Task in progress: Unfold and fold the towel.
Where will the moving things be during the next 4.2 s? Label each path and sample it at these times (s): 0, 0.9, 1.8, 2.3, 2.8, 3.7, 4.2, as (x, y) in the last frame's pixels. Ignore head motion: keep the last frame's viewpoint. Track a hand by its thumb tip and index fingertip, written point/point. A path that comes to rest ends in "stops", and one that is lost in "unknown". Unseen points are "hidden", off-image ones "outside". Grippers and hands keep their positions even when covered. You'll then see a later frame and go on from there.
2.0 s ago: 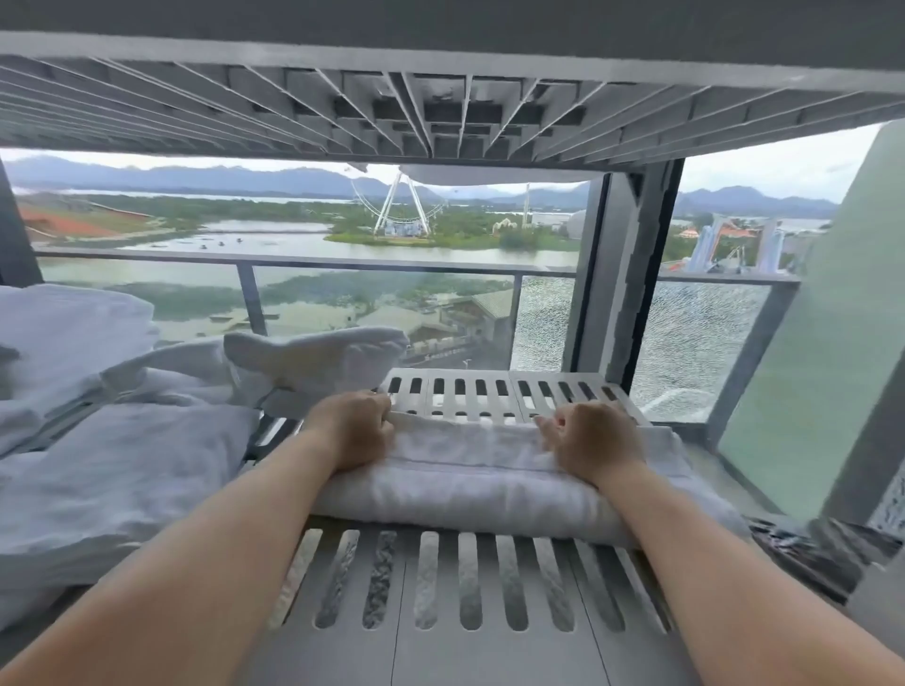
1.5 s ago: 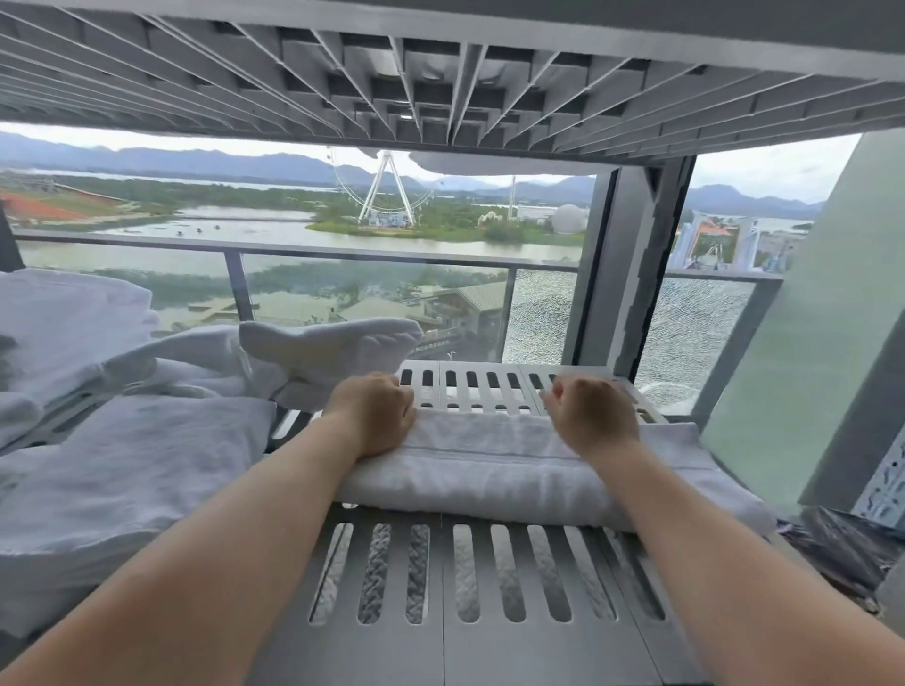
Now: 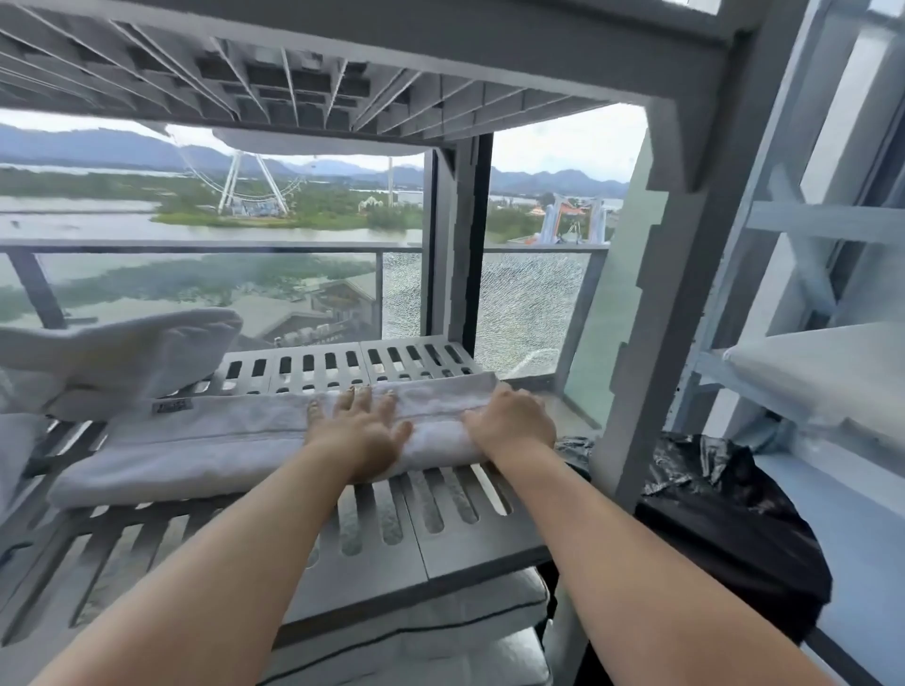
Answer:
white towel: (283, 438) (290, 438) (341, 434) (232, 445) (228, 412) (240, 442) (238, 475)
left hand: (407, 417)/(392, 383) (405, 417)/(392, 383) (327, 415)/(323, 402) (179, 377)/(208, 403) (151, 359)/(173, 392) (201, 420)/(243, 376) (210, 471)/(216, 418)
right hand: (470, 410)/(501, 395) (481, 377)/(496, 384) (433, 379)/(439, 368) (259, 343)/(268, 328) (118, 483)/(157, 419) (266, 487)/(227, 468) (267, 471)/(312, 441)

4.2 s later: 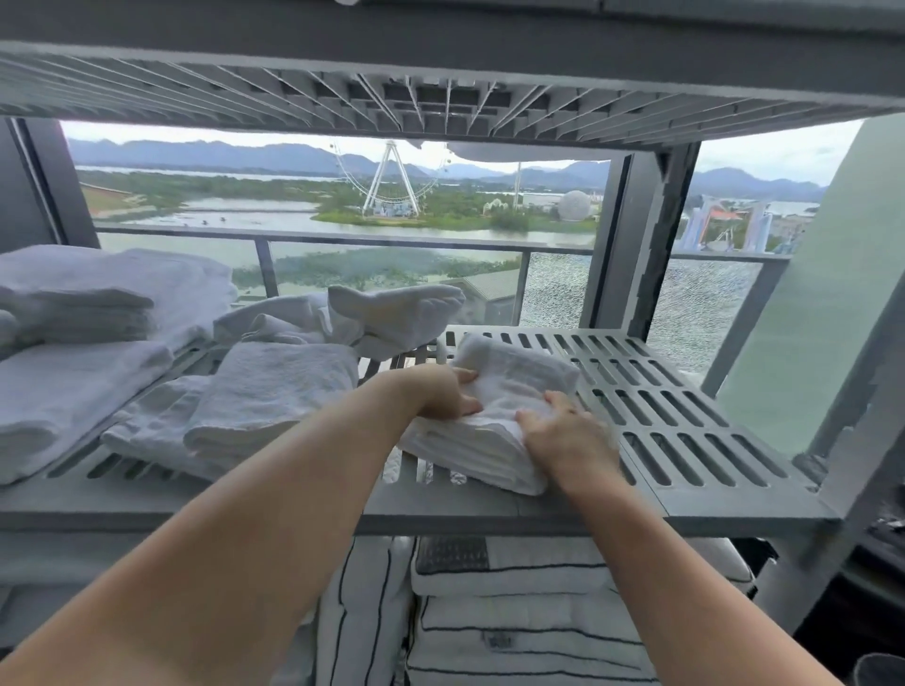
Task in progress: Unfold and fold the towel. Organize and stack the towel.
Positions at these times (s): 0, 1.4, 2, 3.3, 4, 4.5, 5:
white towel: (495, 410) (221, 314) (121, 327) (87, 339) stops
white towel: (247, 403) (247, 403) (247, 403) (247, 403) (286, 408) (296, 427) (381, 402)
left hand: (480, 402)/(473, 367) (55, 368)/(58, 278) outside (133, 322)/(152, 326) (205, 399)/(214, 399) (210, 388)/(233, 363) (318, 352)/(337, 318)
right hand: (525, 409)/(547, 395) (161, 379)/(162, 280) (54, 337)/(68, 274) (175, 370)/(205, 352) (242, 411)/(266, 403) (273, 403)/(290, 395) (364, 368)/(377, 354)

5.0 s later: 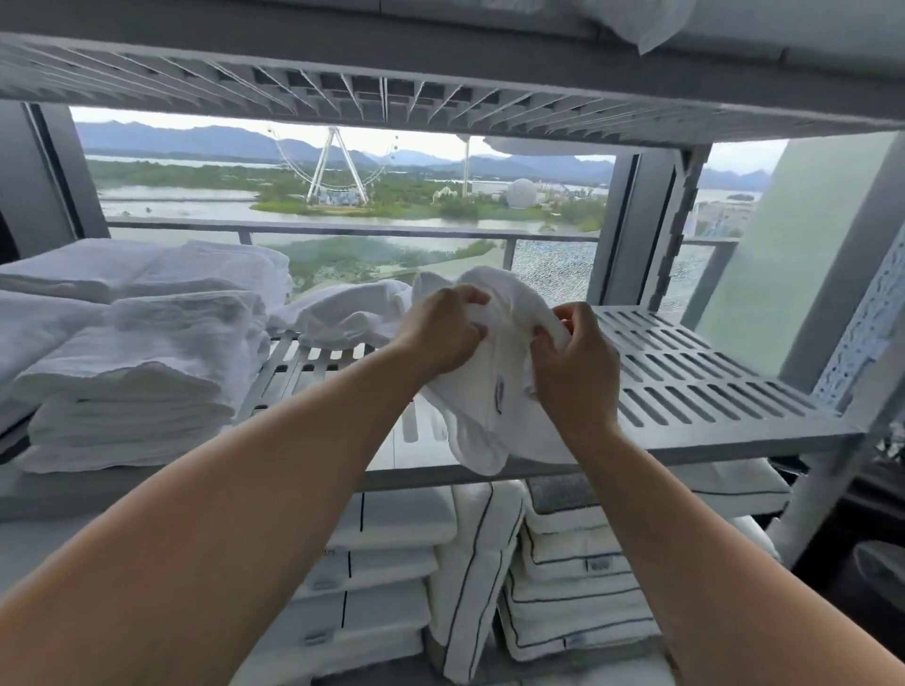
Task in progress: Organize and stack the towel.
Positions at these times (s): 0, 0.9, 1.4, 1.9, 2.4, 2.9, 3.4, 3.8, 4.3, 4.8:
white towel: (502, 371) (624, 373) (607, 349) (618, 333) (643, 348) (653, 381) (659, 391) (672, 407) (623, 398) (596, 397)
left hand: (481, 325)/(489, 297) (569, 351)/(547, 338) (565, 298)/(569, 303) (599, 355)/(587, 346) (572, 370)/(595, 366) (545, 405)/(555, 396) (535, 436)/(540, 443) (605, 413)/(552, 452) (533, 377)/(529, 360) (507, 328)/(506, 338)
right hand: (540, 335)/(550, 323) (684, 319)/(676, 310) (644, 312)/(642, 309) (618, 360)/(633, 356) (676, 343)/(671, 351) (770, 430)/(745, 427) (735, 438)/(714, 437) (747, 433)/(738, 443) (682, 373)/(660, 361) (644, 319)/(632, 315)

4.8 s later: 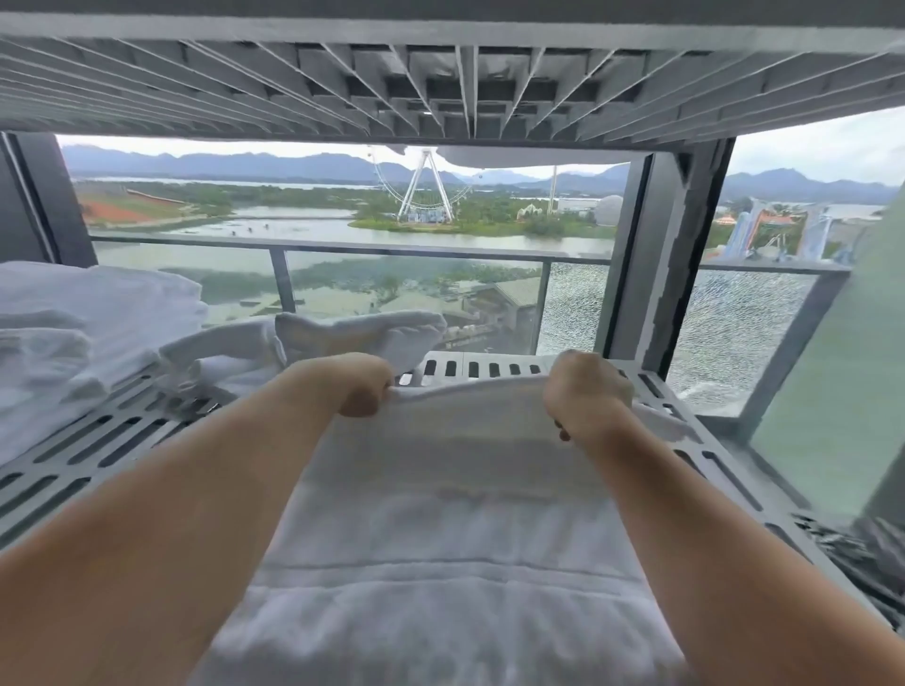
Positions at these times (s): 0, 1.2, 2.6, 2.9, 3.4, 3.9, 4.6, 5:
white towel: (467, 509) (485, 469) (481, 495) (469, 486) (450, 488) (456, 494) (474, 487) (557, 502)
left hand: (364, 394)/(373, 405) (440, 368)/(432, 374) (253, 522)/(230, 524) (241, 529)/(228, 531) (197, 513)/(215, 496) (228, 526)/(246, 502) (321, 439)/(337, 434) (490, 474)/(517, 473)
right hand: (577, 394)/(568, 384) (493, 383)/(492, 369) (368, 361)/(369, 368) (268, 481)/(285, 486) (239, 525)/(269, 510) (254, 524)/(278, 519) (623, 595)/(615, 591) (627, 631)/(619, 612)

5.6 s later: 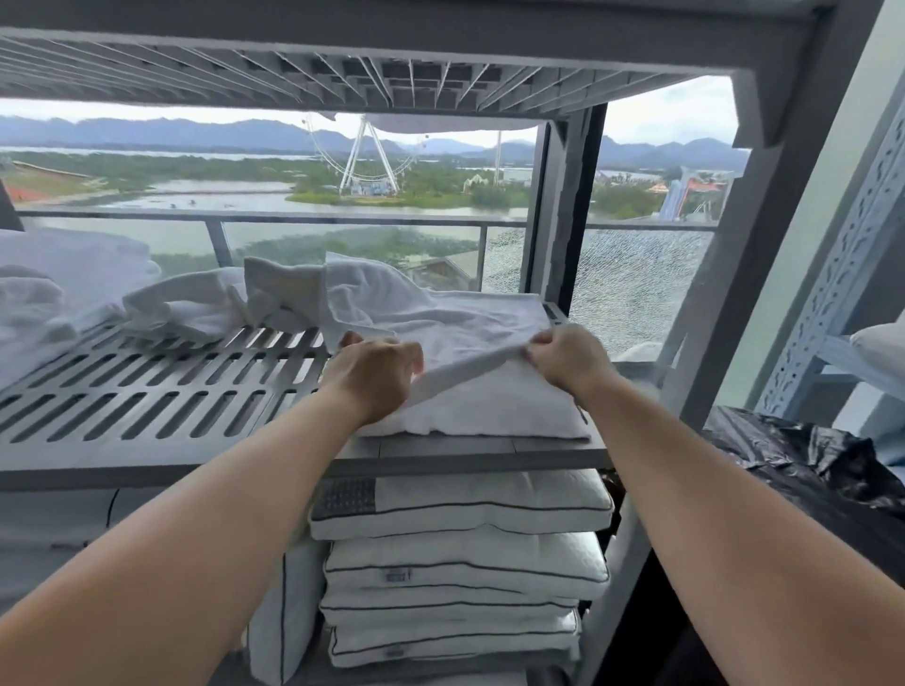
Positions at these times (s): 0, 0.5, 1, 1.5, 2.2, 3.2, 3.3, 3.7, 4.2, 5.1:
white towel: (452, 354) (459, 346) (466, 349) (469, 353) (466, 347) (450, 282) (450, 282) (445, 312) (422, 354) (390, 392)
left hand: (409, 354)/(415, 366) (513, 410)/(463, 394) (479, 398)/(460, 400) (474, 423)/(448, 402) (462, 409)/(446, 404) (396, 236)/(407, 223) (372, 220)/(381, 205) (348, 278)/(346, 268) (250, 422)/(253, 423) (210, 451)/(214, 450)
right hand: (531, 345)/(527, 352) (571, 430)/(551, 401) (585, 412)/(564, 405) (582, 431)/(556, 418) (559, 411)/(540, 401) (539, 271)/(539, 269) (553, 286)/(555, 281) (586, 327)/(585, 324) (590, 384)/(579, 385) (582, 440)/(585, 440)

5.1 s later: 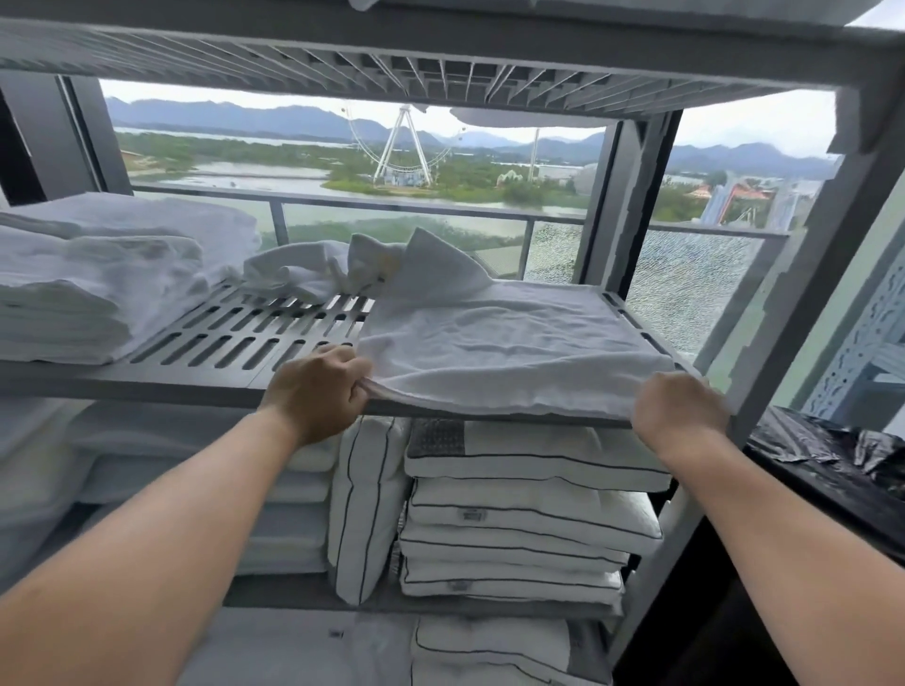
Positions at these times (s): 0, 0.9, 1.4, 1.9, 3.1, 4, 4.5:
white towel: (502, 347) (477, 345) (466, 336) (485, 346) (470, 348) (484, 360) (486, 363)
left hand: (359, 381)/(358, 382) (374, 324)/(367, 325) (380, 290)/(376, 273) (402, 235)/(415, 214) (417, 215)/(418, 218) (385, 294)/(392, 293) (390, 297)/(392, 295)
right hand: (665, 400)/(665, 402) (405, 258)/(407, 279) (411, 227)/(417, 244) (457, 258)/(456, 268) (545, 275)/(544, 280) (583, 320)/(564, 322) (587, 329)/(571, 322)

